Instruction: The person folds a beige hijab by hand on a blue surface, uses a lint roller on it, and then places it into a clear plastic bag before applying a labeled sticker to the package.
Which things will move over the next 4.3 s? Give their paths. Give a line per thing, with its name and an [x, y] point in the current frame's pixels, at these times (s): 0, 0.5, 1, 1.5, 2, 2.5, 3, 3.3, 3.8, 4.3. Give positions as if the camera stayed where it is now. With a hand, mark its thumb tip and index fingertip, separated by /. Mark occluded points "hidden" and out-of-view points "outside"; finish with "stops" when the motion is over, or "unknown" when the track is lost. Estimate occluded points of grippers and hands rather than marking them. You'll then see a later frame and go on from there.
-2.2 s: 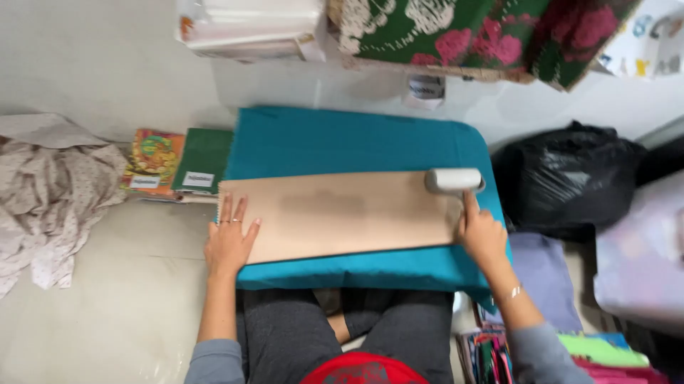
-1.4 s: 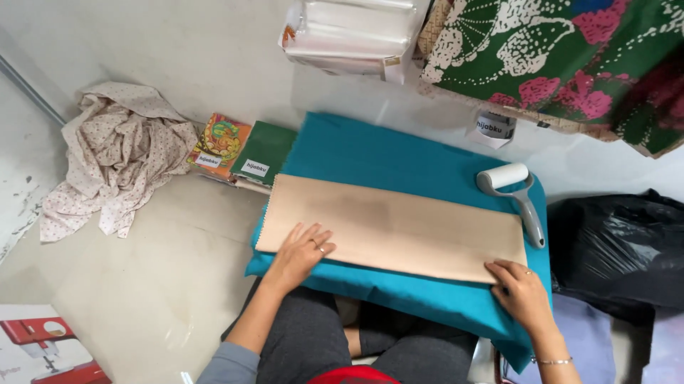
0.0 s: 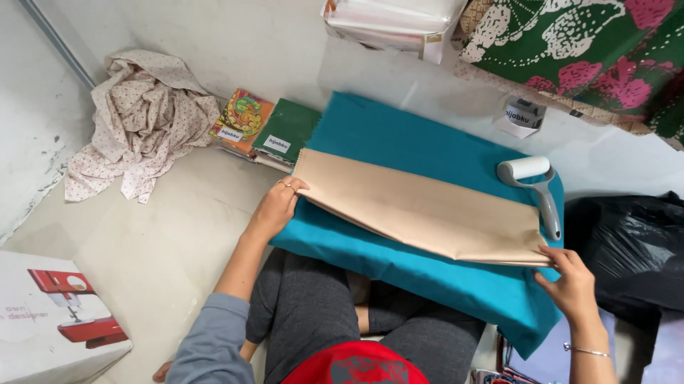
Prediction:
beige hijab: [419, 212] [433, 202] [435, 228] [429, 227] [434, 197] [365, 190] [361, 188] [362, 195] [357, 199] [356, 202]
left hand: [292, 196]/[307, 189] [285, 183]/[310, 167] [326, 146]/[317, 125] [443, 255]/[451, 213] [445, 248]/[456, 227] [380, 191]/[395, 172] [294, 176]/[327, 160] [313, 182]/[322, 174] [308, 188]/[299, 189] [304, 195]/[294, 192]
right hand: [539, 274]/[541, 246] [574, 244]/[573, 240] [573, 246]/[570, 246] [545, 300]/[544, 288] [508, 207]/[503, 179] [403, 245]/[429, 185] [401, 252]/[399, 233] [404, 254]/[393, 245] [393, 211]/[402, 181] [366, 179]/[371, 159]

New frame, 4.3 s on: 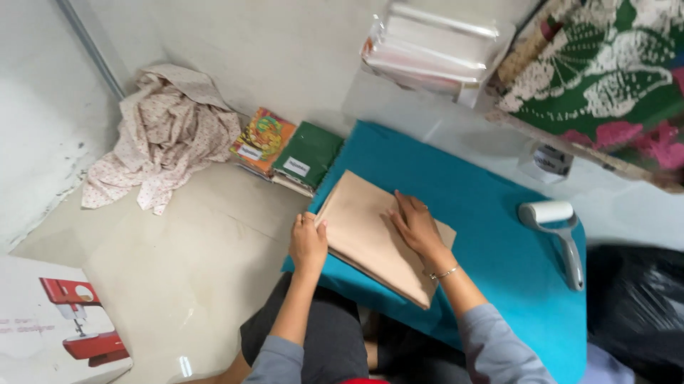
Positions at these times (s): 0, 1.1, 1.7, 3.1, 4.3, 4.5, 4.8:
beige hijab: [379, 237] [398, 242] [481, 204] [447, 235] [446, 240] stops
left hand: [325, 224]/[314, 220] [348, 231]/[344, 219] [446, 163]/[447, 164] [409, 257]/[408, 250] [449, 271]/[445, 243] [429, 226]/[419, 210] [413, 184]/[407, 180]
right hand: [388, 212]/[394, 192] [409, 222]/[410, 213] [535, 190]/[552, 187] [478, 274]/[489, 259] [415, 202]/[414, 181] [460, 211]/[472, 193] [478, 197]/[487, 193]

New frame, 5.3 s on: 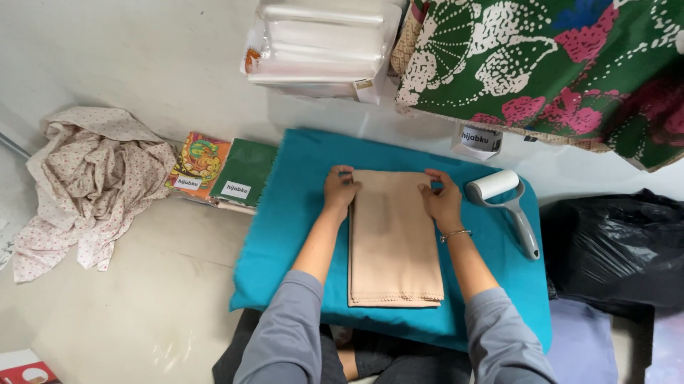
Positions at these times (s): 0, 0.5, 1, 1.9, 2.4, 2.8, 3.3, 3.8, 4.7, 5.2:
gray and white lint roller: [504, 199] [504, 199] [504, 199] [507, 199] [394, 229] [374, 206] [382, 195] [415, 266] [432, 299] [425, 279]
left hand: [359, 186]/[353, 172] [354, 185]/[358, 169] [368, 232]/[356, 201] [403, 284]/[399, 251] [404, 304]/[403, 273] [399, 306]/[390, 277] [395, 307]/[382, 283] [389, 237]/[379, 214] [382, 268]/[373, 237] [374, 295]/[362, 258]
right hand: [423, 185]/[427, 173] [390, 210]/[392, 185] [428, 263]/[428, 244] [515, 220]/[528, 204] [415, 250]/[408, 226] [385, 226]/[384, 204] [393, 216]/[394, 193] [423, 291]/[426, 264] [448, 332]/[447, 298] [449, 303]/[443, 273]

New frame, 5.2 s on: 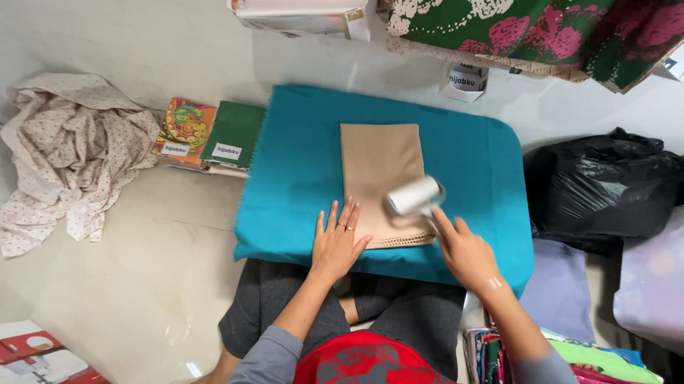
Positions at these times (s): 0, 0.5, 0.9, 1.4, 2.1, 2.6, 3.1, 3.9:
gray and white lint roller: [420, 207] [407, 188] [357, 133] [401, 207] [414, 201] [412, 199] [407, 157] [384, 217]
left hand: [371, 237]/[358, 205] [370, 236]/[364, 208] [370, 238]/[364, 210] [336, 158]/[336, 145] [340, 128]/[346, 128] [373, 157]/[367, 136] [367, 153]/[365, 134] [361, 175]/[351, 175]
right hand: [442, 236]/[435, 210] [432, 219]/[426, 191] [370, 159]/[368, 137] [415, 241]/[415, 210] [424, 241]/[428, 209] [422, 239]/[424, 207] [410, 188]/[413, 168] [406, 247]/[395, 220]

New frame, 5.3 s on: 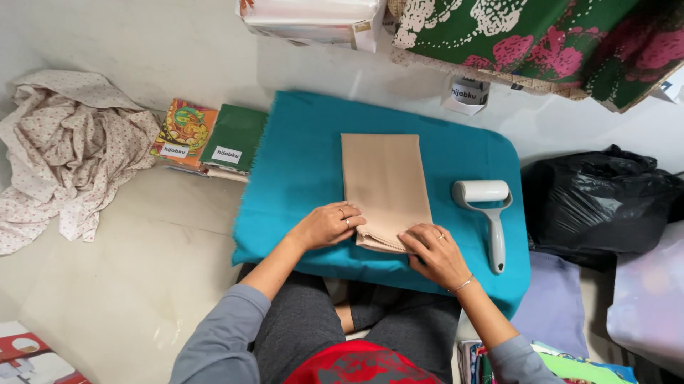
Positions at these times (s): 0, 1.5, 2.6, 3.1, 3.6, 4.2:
beige hijab: [386, 192] [388, 163] [387, 197] [381, 230] stops
left hand: [357, 230]/[365, 221] [350, 142]/[353, 149] [358, 178]/[351, 174] [349, 205]/[343, 205] [347, 204]/[341, 200] [350, 205]/[350, 198]
right hand: [408, 251]/[400, 237] [424, 155]/[422, 155] [426, 187]/[431, 187] [414, 203]/[420, 210] [409, 198]/[416, 206] [402, 201]/[401, 194]

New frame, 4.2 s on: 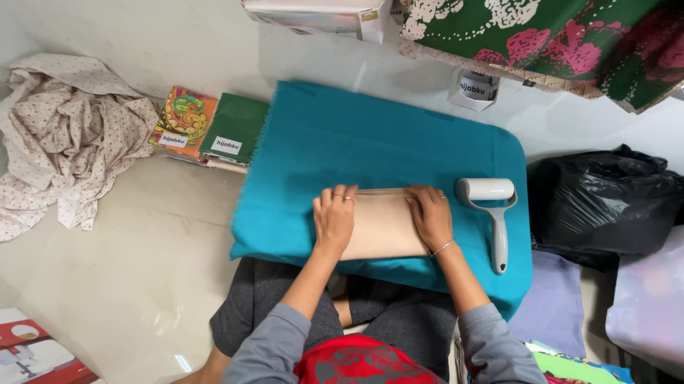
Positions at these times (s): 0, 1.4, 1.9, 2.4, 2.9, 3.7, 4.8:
beige hijab: [383, 224] [385, 225] [385, 225] [385, 225] [385, 225] [451, 182] [413, 191]
gray and white lint roller: [493, 207] [493, 207] [495, 206] [390, 222] [404, 228] [537, 239] [410, 197]
left hand: [354, 200]/[355, 193] [377, 222]/[368, 192] [349, 200]/[356, 189] [348, 194]/[346, 193] [346, 193]/[348, 189] [436, 169]/[434, 174] [367, 205]/[364, 200]
right hand: [407, 197]/[406, 191] [385, 219]/[402, 193] [494, 233]/[512, 216] [399, 261]/[397, 233] [408, 264]/[410, 234] [539, 285]/[544, 259] [410, 229]/[410, 204]

